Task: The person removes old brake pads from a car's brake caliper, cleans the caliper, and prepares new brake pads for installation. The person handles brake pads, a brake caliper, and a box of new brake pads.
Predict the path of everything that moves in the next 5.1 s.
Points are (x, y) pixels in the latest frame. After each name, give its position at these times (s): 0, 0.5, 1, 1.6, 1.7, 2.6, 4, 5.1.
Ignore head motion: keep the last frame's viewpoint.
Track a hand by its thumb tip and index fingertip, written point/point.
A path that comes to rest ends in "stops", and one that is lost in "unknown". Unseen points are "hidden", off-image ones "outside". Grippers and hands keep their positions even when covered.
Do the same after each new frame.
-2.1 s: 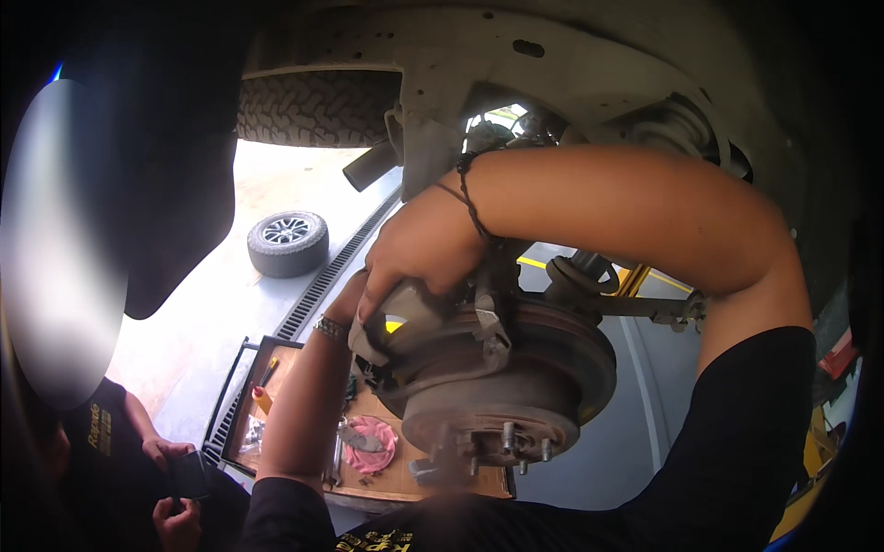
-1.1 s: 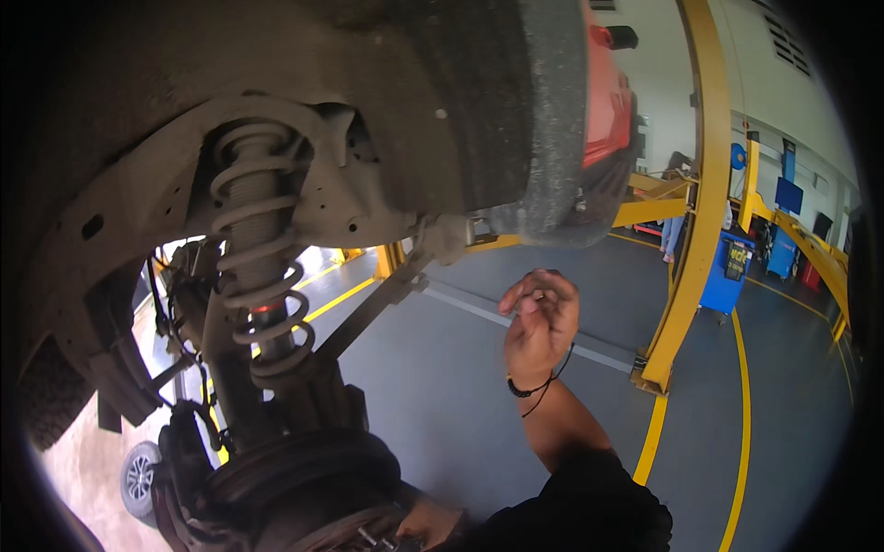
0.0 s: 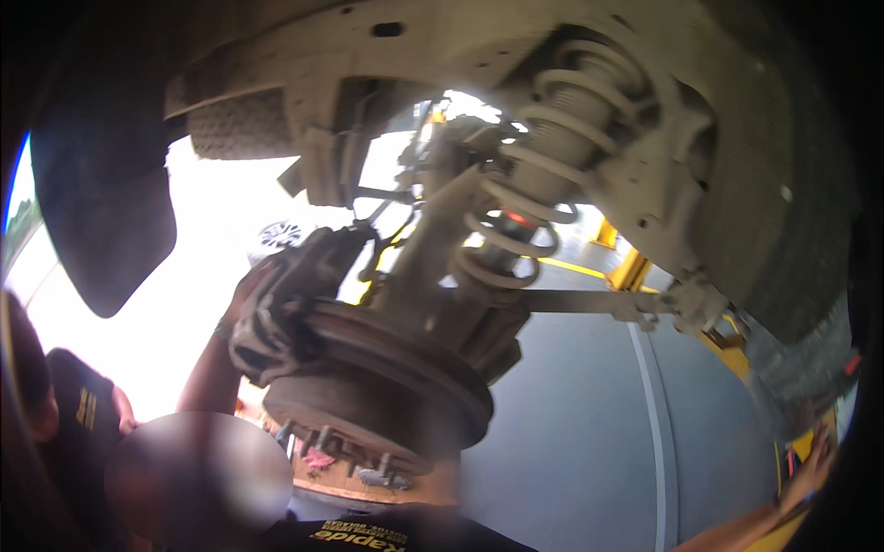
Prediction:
grey metal brake caliper: (287, 301) (307, 307) (317, 318) (315, 333) (313, 333) (306, 327) (339, 292) (328, 304)
small metal caliper bolt: (694, 331) (377, 219) (346, 228) (361, 233) (363, 236) (359, 234) hidden hidden
left hand: (258, 271)/(281, 262) (278, 271)/(303, 262) (288, 280)/(312, 271) (296, 282)/(315, 272) (296, 283)/(314, 272) (292, 278)/(304, 285) (303, 253)/(321, 248) (297, 253)/(315, 260)

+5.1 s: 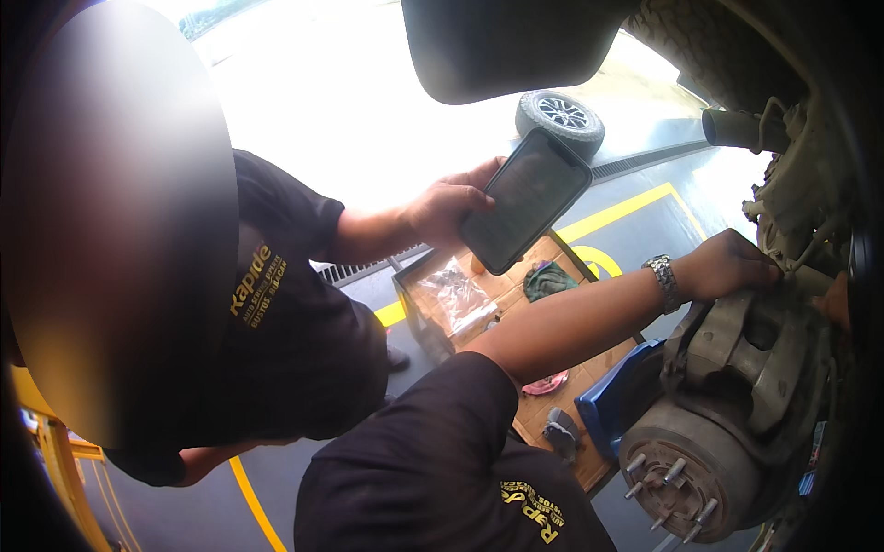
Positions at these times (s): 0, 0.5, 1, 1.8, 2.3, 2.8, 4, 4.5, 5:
grey metal brake caliper: (750, 342) (750, 341) (753, 336) (744, 328) (735, 322) (724, 303) (728, 286) (745, 293) (714, 267)
left hand: (770, 275)/(763, 283) (770, 272)/(763, 281) (771, 270)/(763, 282) (767, 272)/(763, 273) (755, 267)/(760, 270) (752, 267)/(759, 261) (745, 259)/(757, 250) (749, 259)/(759, 248) (552, 438)/(567, 430)
right hand: (820, 305)/(822, 329) (822, 294)/(825, 316) (821, 295)/(818, 315) (822, 298)/(831, 313) (817, 297)/(829, 321) (818, 300)/(818, 315) (808, 286)/(813, 299) (824, 284)/(827, 288) unknown

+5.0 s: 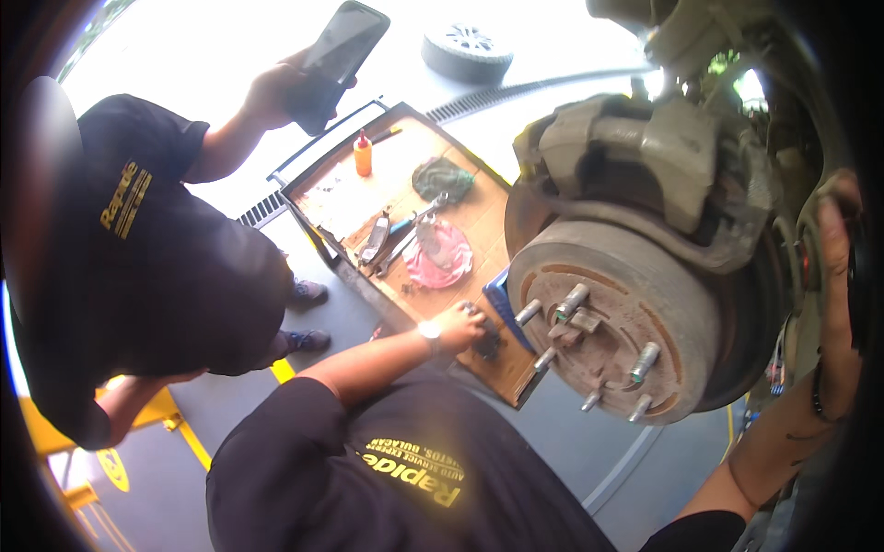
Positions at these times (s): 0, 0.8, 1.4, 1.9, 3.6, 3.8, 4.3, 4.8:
grey metal brake caliper: (628, 149) (651, 150) (658, 160) (647, 153) (703, 67) (702, 59) (678, 62) (657, 79)
brake pad with metal shim: (485, 339) (455, 329) (442, 316) (444, 286) (659, 188) (661, 194) (664, 189) (656, 187)
left hand: (473, 339)/(488, 329) (443, 342)/(449, 306) (445, 334)/(441, 285) (450, 307)/(438, 253) (615, 184)/(637, 135) (619, 191)/(650, 153) (623, 193)/(597, 66) (630, 189)/(524, 55)

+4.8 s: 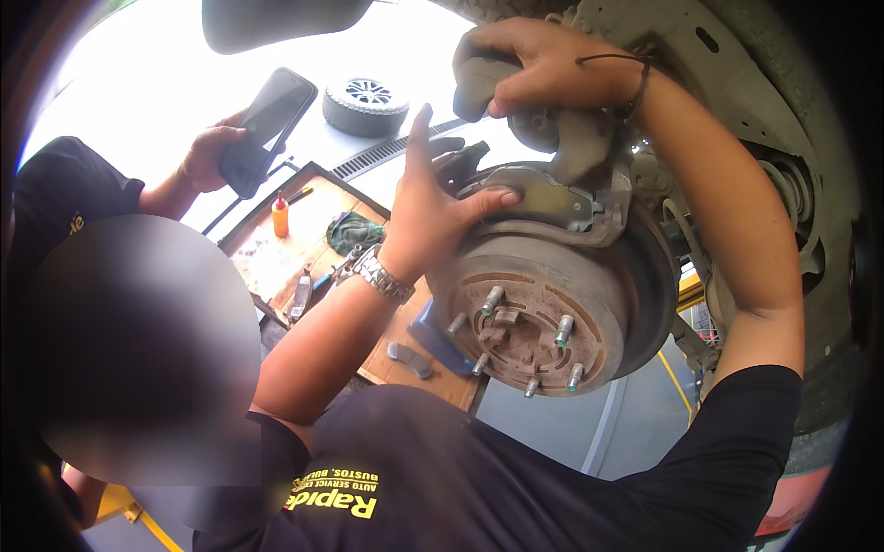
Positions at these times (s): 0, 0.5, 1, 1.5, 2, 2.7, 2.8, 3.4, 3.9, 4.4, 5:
grey metal brake caliper: (536, 108) (539, 118) (526, 141) (529, 148) (521, 134) (531, 158) (531, 159) (518, 156) (524, 146) (523, 140) (522, 160)
brake pad with metal shim: (539, 199) (541, 205) (532, 208) (528, 204) (532, 211) (517, 197) (515, 197) (511, 201) (501, 188) (504, 194) (506, 200)
left hand: (518, 206)/(421, 111) (518, 206)/(443, 82) (506, 209)/(445, 94) (516, 213)/(508, 138) (515, 223)/(521, 164) (484, 162)/(480, 115) (485, 163)/(480, 114) (437, 149)/(480, 140) (443, 144)/(474, 115) (414, 224)/(489, 108) (452, 198)/(481, 109)
right hand: (502, 109)/(471, 81) (505, 115)/(461, 88) (493, 138)/(449, 110) (472, 142)/(453, 112) (466, 131)/(463, 110) (559, 97)/(562, 103) (561, 104)/(564, 107) (625, 123)/(619, 148) (596, 105)/(603, 129) (626, 109)/(596, 126) (622, 117)/(592, 126)

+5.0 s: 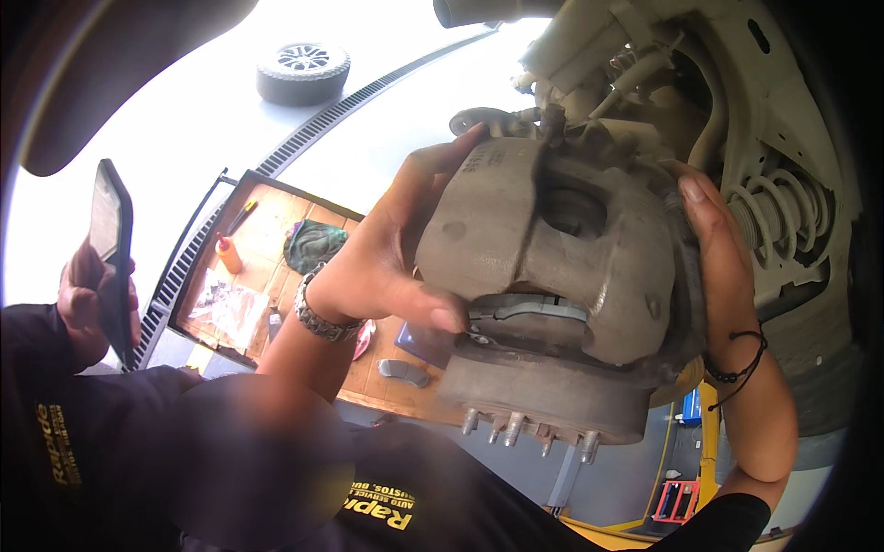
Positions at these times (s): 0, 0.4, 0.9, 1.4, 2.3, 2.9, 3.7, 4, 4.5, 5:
grey metal brake caliper: (552, 241) (541, 220) (535, 223) (536, 225) (543, 235) (553, 229) (556, 254) (555, 264) (549, 286) (550, 255)
brake pad with metal shim: (532, 315) (544, 319) (544, 319) (549, 316) (554, 312) (541, 313) (551, 311) (552, 313) (539, 325) (539, 325)
left hand: (458, 342)/(467, 124) (440, 71)/(488, 103) (480, 126)/(510, 103) (491, 320)/(477, 143) (495, 316)/(437, 145) (464, 321)/(468, 130) (504, 313)/(449, 164) (495, 319)/(444, 173) (395, 266)/(461, 128) (517, 142)/(547, 127)
right hand: (706, 189)/(642, 162) (686, 173)/(654, 161) (683, 168)/(644, 145) (681, 170)/(643, 142) (653, 248)/(624, 155) (660, 252)/(609, 165) (638, 351)/(579, 208) (659, 397)/(583, 228) (717, 406)/(596, 204) (729, 414)/(608, 236)

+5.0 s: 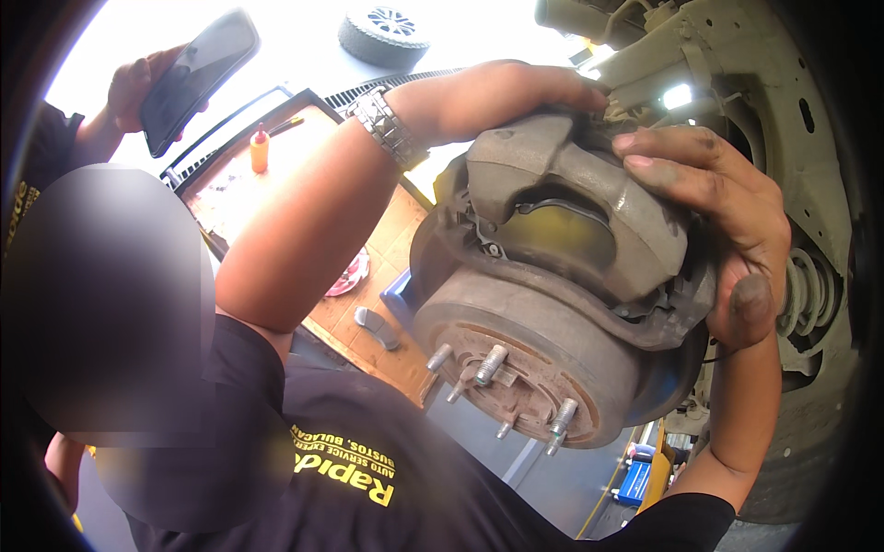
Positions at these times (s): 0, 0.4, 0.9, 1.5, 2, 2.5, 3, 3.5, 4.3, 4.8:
grey metal brake caliper: (580, 186) (585, 190) (558, 193) (513, 189) (494, 172) (510, 141) (598, 172) (587, 187) (597, 195) (597, 195)
left hand: (575, 100)/(602, 109) (591, 82)/(602, 87) (564, 118)/(591, 102) (546, 100)/(565, 83) (512, 131)/(533, 106) (527, 105)/(541, 85) (284, 340)/(279, 333) (245, 381)/(239, 383) (247, 373)/(240, 373) (245, 366)/(234, 365)
right hand: (757, 316)/(638, 170) (747, 304)/(630, 165) (712, 311)/(620, 168) (719, 334)/(647, 214) (739, 323)/(629, 285) (669, 222)/(602, 193) (735, 177)/(634, 115) (748, 155)/(632, 108) (708, 254)/(712, 203) (641, 347)/(642, 289)

